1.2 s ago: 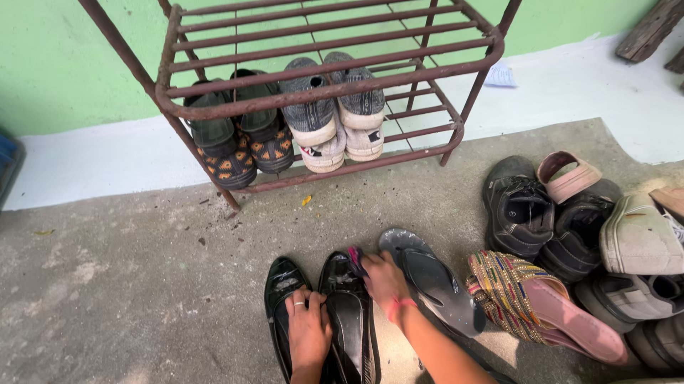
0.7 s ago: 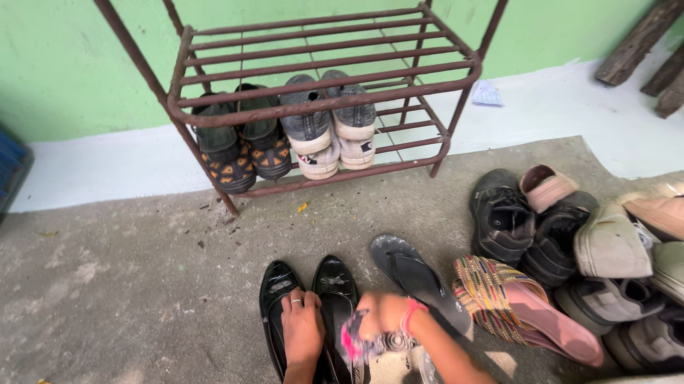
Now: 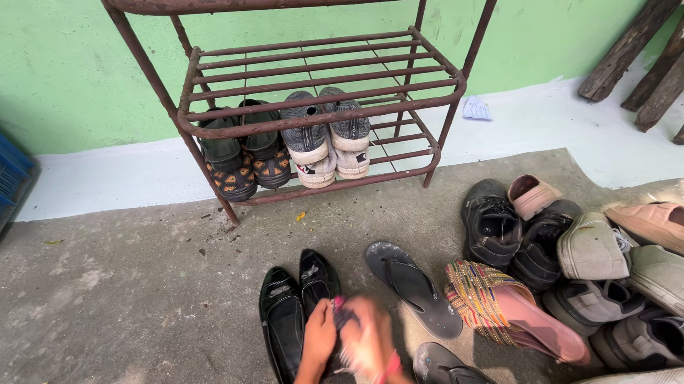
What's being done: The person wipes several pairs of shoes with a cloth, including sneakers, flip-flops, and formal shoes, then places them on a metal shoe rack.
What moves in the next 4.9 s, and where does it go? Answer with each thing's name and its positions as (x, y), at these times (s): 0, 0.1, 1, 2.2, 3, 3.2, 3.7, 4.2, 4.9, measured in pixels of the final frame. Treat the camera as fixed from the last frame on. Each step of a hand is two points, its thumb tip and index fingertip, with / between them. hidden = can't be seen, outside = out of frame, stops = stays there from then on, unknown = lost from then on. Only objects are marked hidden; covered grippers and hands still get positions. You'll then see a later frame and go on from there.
dark patterned cloth with pink patch: (342, 316) (338, 334) (322, 315) (374, 291) (303, 319) (310, 328) (301, 276) (278, 294) (288, 289)
glossy black pointed flat shoe: (320, 299) (320, 301) (315, 298) (364, 296) stops
glossy black pointed flat shoe: (283, 325) (283, 325) (283, 325) (283, 325) (292, 333) (304, 340) (307, 337) (309, 348) (309, 345)
left hand: (330, 304)/(335, 307) (327, 305)/(340, 318) (308, 297)/(331, 305) (382, 316)/(377, 312) (276, 330)/(273, 314) (286, 331)/(273, 309) (290, 321)/(270, 317) stops
right hand: (351, 323)/(350, 307) (338, 342)/(337, 321) (322, 318)/(325, 304) (377, 289)/(381, 280) (305, 333)/(313, 311) (319, 344)/(327, 321) (298, 284)/(300, 268) (293, 304)/(277, 294) (293, 301)/(282, 285)

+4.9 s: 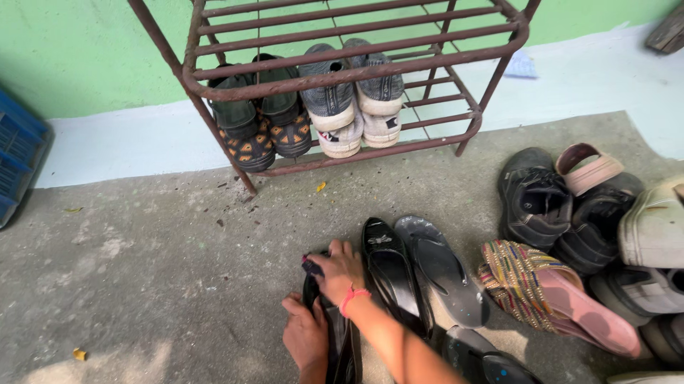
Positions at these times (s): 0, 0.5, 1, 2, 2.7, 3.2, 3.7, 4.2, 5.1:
dark patterned cloth with pink patch: (313, 266) (313, 263) (332, 270) (304, 269) (313, 291) (315, 284) (312, 268) (338, 284) (347, 314)
glossy black pointed flat shoe: (337, 325) (334, 328) (321, 298) (340, 331) (325, 310) (326, 318) (333, 329) (327, 318) (330, 293)
left hand: (317, 300)/(296, 298) (317, 299)/(307, 302) (316, 299)/(306, 301) (316, 300)/(305, 301) (310, 299)/(302, 298) (321, 299)/(303, 301) (318, 300)/(305, 302) (323, 300)/(310, 301) (331, 280)/(331, 284)
right hand: (319, 279)/(307, 261) (320, 280)/(311, 254) (334, 284)/(342, 263) (315, 287)/(305, 264) (322, 307)/(311, 284) (328, 298)/(311, 276) (326, 286)/(314, 255) (336, 312)/(349, 296) (344, 316)/(349, 299)

